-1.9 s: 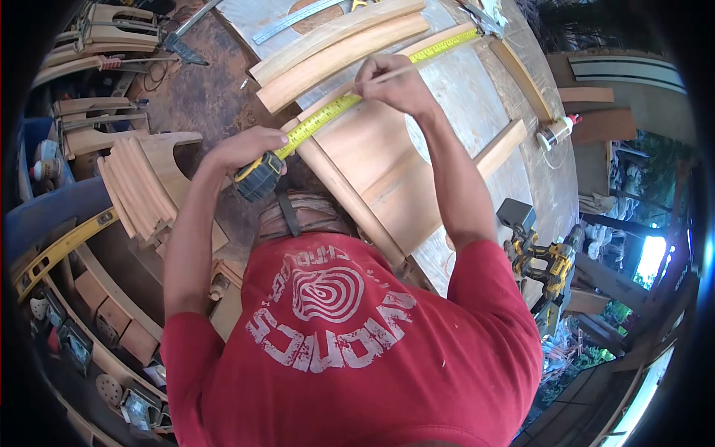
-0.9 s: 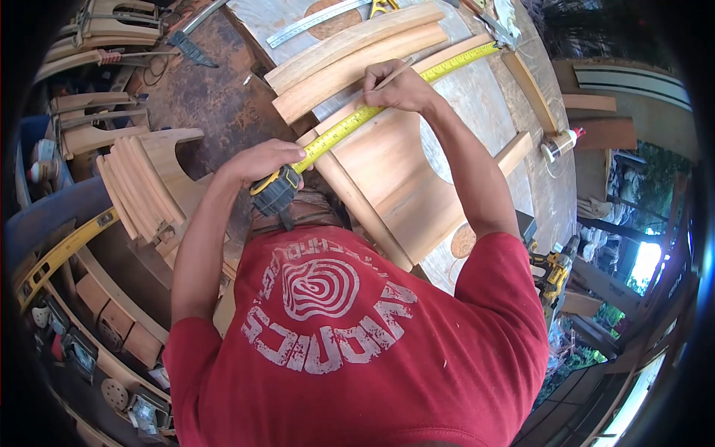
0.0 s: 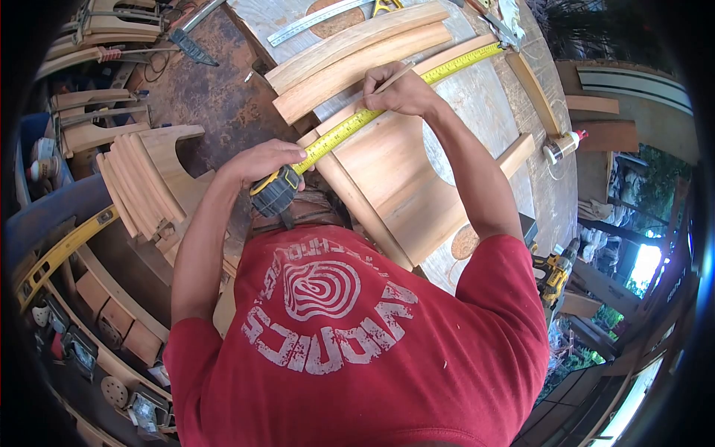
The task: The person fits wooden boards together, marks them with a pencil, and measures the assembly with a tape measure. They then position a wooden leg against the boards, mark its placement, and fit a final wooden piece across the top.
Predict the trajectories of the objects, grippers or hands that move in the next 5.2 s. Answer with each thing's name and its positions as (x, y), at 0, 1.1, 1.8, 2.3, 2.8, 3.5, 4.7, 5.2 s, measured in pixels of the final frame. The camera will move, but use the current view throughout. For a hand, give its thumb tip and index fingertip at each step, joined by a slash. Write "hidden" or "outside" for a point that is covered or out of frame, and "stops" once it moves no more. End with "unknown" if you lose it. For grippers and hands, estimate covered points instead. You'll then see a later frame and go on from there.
yellow and black tape measure: (276, 191) (327, 236) (386, 303) (462, 261) (482, 247) (482, 256) stops
wooden pencil: (393, 78) (501, 171) (498, 269) (486, 278) (489, 261) (483, 275) (468, 265) (461, 259)
curved wooden rail: (360, 64) (360, 64) (360, 64) (360, 64) (360, 64) (387, 57) (420, 186) (412, 175)
left hand: (307, 153)/(310, 168) (362, 228)/(352, 191) (415, 294)/(405, 259) (477, 251)/(461, 234) (471, 277)/(476, 253) (329, 101)/(335, 64) (375, 144)/(416, 143) (369, 123)/(375, 92)
right hand: (364, 105)/(373, 102) (494, 162)/(493, 160) (496, 261)/(491, 259) (482, 277)/(482, 266) (478, 256)/(500, 253) (467, 274)/(488, 268) (449, 256)/(464, 247) (441, 253)/(457, 245)

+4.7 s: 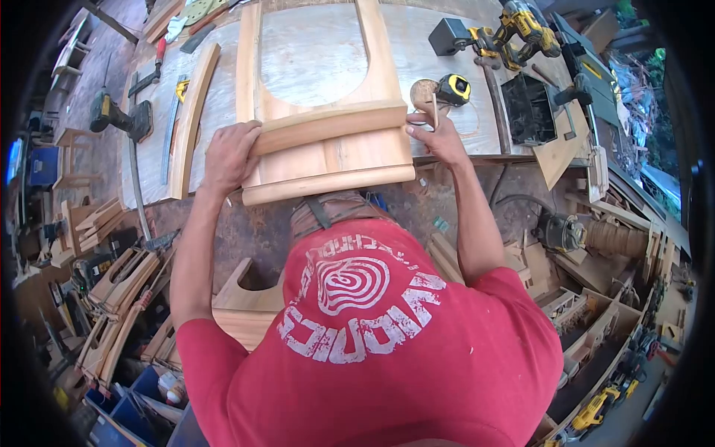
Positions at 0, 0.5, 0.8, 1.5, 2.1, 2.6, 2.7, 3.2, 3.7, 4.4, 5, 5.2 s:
left hand: (256, 156)/(259, 127) (240, 154)/(221, 141) (226, 140)/(230, 144) (231, 144)/(232, 151) stops
right hand: (407, 128)/(417, 106) (406, 133)/(411, 112) (409, 124)/(411, 117) (407, 124)/(412, 128) (408, 124)/(415, 126) (406, 124)/(414, 124) (407, 124)/(414, 124) (409, 122)/(417, 129) (410, 122)/(410, 125) (410, 124)/(416, 128) stops

